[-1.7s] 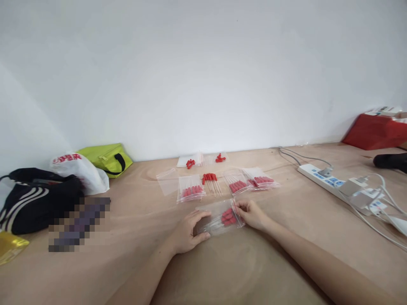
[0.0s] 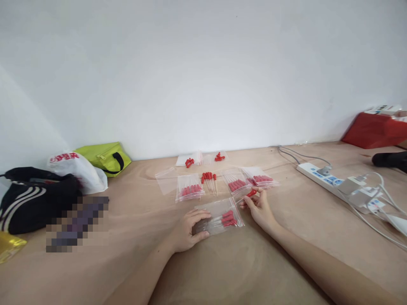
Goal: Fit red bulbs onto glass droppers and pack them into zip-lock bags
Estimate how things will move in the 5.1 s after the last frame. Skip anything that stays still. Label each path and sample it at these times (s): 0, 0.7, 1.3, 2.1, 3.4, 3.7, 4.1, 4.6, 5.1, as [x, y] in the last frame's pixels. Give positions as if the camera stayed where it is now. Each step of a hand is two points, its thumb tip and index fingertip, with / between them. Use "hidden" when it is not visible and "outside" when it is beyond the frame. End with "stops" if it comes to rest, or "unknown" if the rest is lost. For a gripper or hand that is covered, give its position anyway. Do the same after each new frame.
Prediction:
clear zip-lock bag: [220, 217] [219, 217] [218, 217] [219, 214] [221, 218] [229, 205] [247, 181] [250, 178] [250, 178]
clear zip-lock bag: [167, 180] [167, 180] [167, 180] [167, 180] [167, 180] [167, 180] [166, 179] [158, 205] [197, 259]
glass dropper with red bulb: [246, 197] [219, 213] hidden hidden hidden hidden hidden hidden hidden
glass dropper with red bulb: [215, 181] [215, 181] [222, 175] [240, 197] [220, 211] hidden hidden hidden hidden
left hand: [209, 235]/[213, 218] [208, 234]/[213, 216] [208, 236]/[214, 221] [207, 232]/[214, 216] [208, 237]/[214, 215] [194, 210]/[197, 202] [173, 191]/[169, 183] [159, 226]/[157, 213] [179, 267]/[191, 248]
right hand: [245, 196]/[251, 190] [235, 199]/[232, 198] [222, 183]/[224, 170] [241, 194]/[241, 192] [226, 210]/[228, 212] [238, 194]/[237, 196] [248, 182]/[253, 187] [229, 199]/[228, 201] [211, 185]/[211, 184]

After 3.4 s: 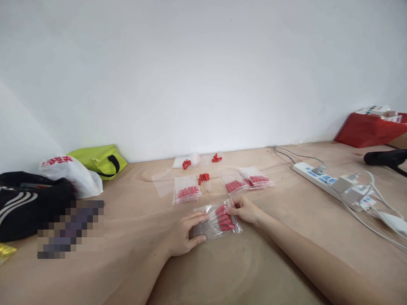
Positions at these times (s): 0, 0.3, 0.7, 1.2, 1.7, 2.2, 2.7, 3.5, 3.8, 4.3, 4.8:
clear zip-lock bag: [218, 219] [226, 206] [243, 182] [246, 179] stops
clear zip-lock bag: [163, 182] [163, 182] [163, 181] [154, 208] [194, 262] [218, 228] stops
glass dropper with red bulb: [209, 182] [209, 182] [209, 182] [209, 182] [208, 181] [235, 180] [246, 199] [224, 222] [222, 225] stops
glass dropper with red bulb: hidden hidden hidden hidden hidden [211, 182] [211, 182] [211, 182] [211, 182] [210, 181] [216, 175]
left hand: [205, 239]/[211, 217] [191, 212]/[194, 204] [170, 193]/[166, 186] [156, 229]/[154, 216] [176, 271]/[188, 251] [204, 225]/[216, 222] [205, 241]/[211, 221] [208, 241]/[214, 218] [207, 241]/[212, 226] [194, 215]/[197, 205] [183, 207]/[182, 207]
right hand: [223, 211]/[225, 213] [235, 195]/[234, 197] [245, 183]/[250, 188] [226, 200]/[225, 202] [208, 187]/[208, 186] [232, 193]/[237, 170] [240, 201]/[251, 188] [231, 225]/[237, 220] [236, 222]/[234, 225] [215, 188]/[213, 188] [215, 182]/[215, 172]

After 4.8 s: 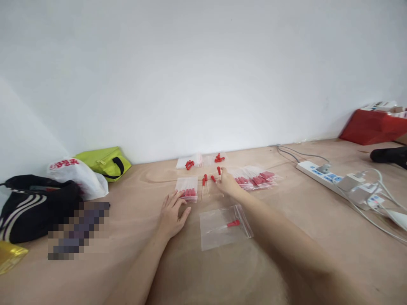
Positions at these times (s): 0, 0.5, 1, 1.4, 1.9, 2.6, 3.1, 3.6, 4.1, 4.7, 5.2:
glass dropper with red bulb: [220, 175] [257, 198] [240, 209] [228, 218] hidden hidden hidden hidden hidden hidden hidden
glass dropper with red bulb: [216, 183] [216, 183] [216, 183] [216, 183] [214, 182] [259, 194] [251, 201] [230, 213] hidden hidden hidden
glass dropper with red bulb: [203, 186] [203, 186] [203, 186] [203, 186] [203, 186] [203, 186] [203, 186] [203, 186] [203, 186] [214, 177] [253, 196]
left hand: [188, 207]/[187, 207] [210, 240]/[215, 221] [211, 239]/[214, 218] [211, 238]/[214, 218] [209, 238]/[216, 225] [211, 241]/[216, 225] [210, 240]/[216, 219] [211, 240]/[215, 218] [210, 241]/[217, 223] [210, 242]/[212, 229] [210, 239]/[217, 225]
right hand: [219, 182]/[219, 172] [253, 196]/[260, 184] [243, 210]/[244, 206] [237, 214]/[237, 219] [217, 186]/[215, 184] [254, 191]/[263, 181] [253, 197]/[255, 195] [235, 209]/[240, 209] [223, 193]/[221, 195] [217, 184]/[216, 170] [249, 194]/[257, 186]

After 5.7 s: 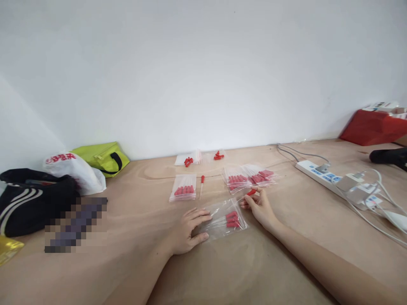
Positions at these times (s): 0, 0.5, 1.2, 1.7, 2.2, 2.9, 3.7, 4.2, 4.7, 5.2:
clear zip-lock bag: [222, 219] [222, 218] [223, 217] [217, 223] [223, 217] [222, 216] [222, 216] [222, 217] [224, 210] [218, 199]
glass dropper with red bulb: [245, 197] [226, 210] hidden hidden hidden hidden hidden hidden hidden hidden
glass dropper with red bulb: [202, 184] [202, 184] [202, 184] [202, 182] [242, 181] [247, 196] [221, 213] hidden hidden hidden
left hand: [208, 237]/[214, 219] [208, 236]/[213, 215] [208, 236]/[215, 218] [207, 237]/[214, 223] [206, 235]/[215, 222] [206, 233]/[215, 221] [206, 234]/[215, 219] [201, 218]/[209, 211] [209, 212]/[214, 204] [215, 220]/[220, 207]
right hand: [246, 195]/[251, 190] [232, 208]/[233, 207] [236, 199]/[234, 201] [203, 186]/[203, 182] [239, 180]/[246, 167] [247, 193]/[251, 189] [235, 203]/[233, 199] [234, 210]/[242, 214] [235, 207]/[239, 213] [236, 213]/[231, 211]

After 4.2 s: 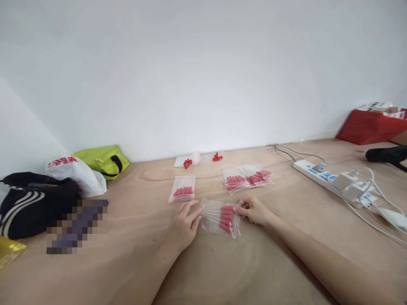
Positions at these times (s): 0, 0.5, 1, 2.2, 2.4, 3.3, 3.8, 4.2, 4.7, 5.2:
clear zip-lock bag: [220, 217] [225, 212] [220, 201] [217, 193] [217, 193] [211, 192] [213, 190] [216, 189] [212, 187] [209, 182]
left hand: [200, 218]/[207, 212] [208, 212]/[212, 204] [213, 221]/[218, 207] [206, 209]/[206, 213] [208, 208]/[210, 211] [212, 206]/[215, 207] [207, 201]/[206, 203] [207, 202]/[201, 206] [185, 200]/[186, 190] [182, 197]/[187, 192]
right hand: [232, 210]/[240, 214] [233, 207]/[237, 213] [234, 213]/[229, 211] [232, 207]/[230, 209] [231, 206]/[231, 209] [224, 205]/[222, 207] [225, 203]/[223, 204] [229, 200]/[226, 202] [223, 195]/[226, 199] [217, 200]/[214, 194]

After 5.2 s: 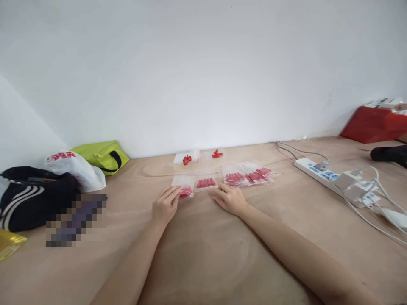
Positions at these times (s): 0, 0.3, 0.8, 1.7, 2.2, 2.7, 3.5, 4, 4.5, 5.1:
zip-lock bag of droppers: [183, 186] [199, 203] [217, 214] [215, 196] [215, 196] [210, 197] [215, 197] [217, 198] [203, 178] [193, 179]
zip-lock bag of droppers: hidden [181, 186] [181, 186] [181, 186] [181, 186] [181, 186] [181, 186] [181, 186] [180, 198] [201, 215]
left hand: [180, 193]/[185, 189] [197, 214]/[205, 206] [214, 232]/[224, 226] [207, 213]/[211, 211] [207, 211]/[210, 212] [216, 211]/[218, 212] [201, 208]/[205, 209] [193, 199]/[194, 188] [185, 212]/[185, 199] [201, 235]/[207, 219]
right hand: [215, 197]/[212, 191] [216, 213]/[210, 205] [236, 235]/[231, 235] [230, 207]/[224, 206] [230, 204]/[227, 207] [220, 208]/[220, 210] [232, 205]/[229, 208] [235, 205]/[230, 207] [217, 184]/[213, 183] [221, 211]/[213, 206]

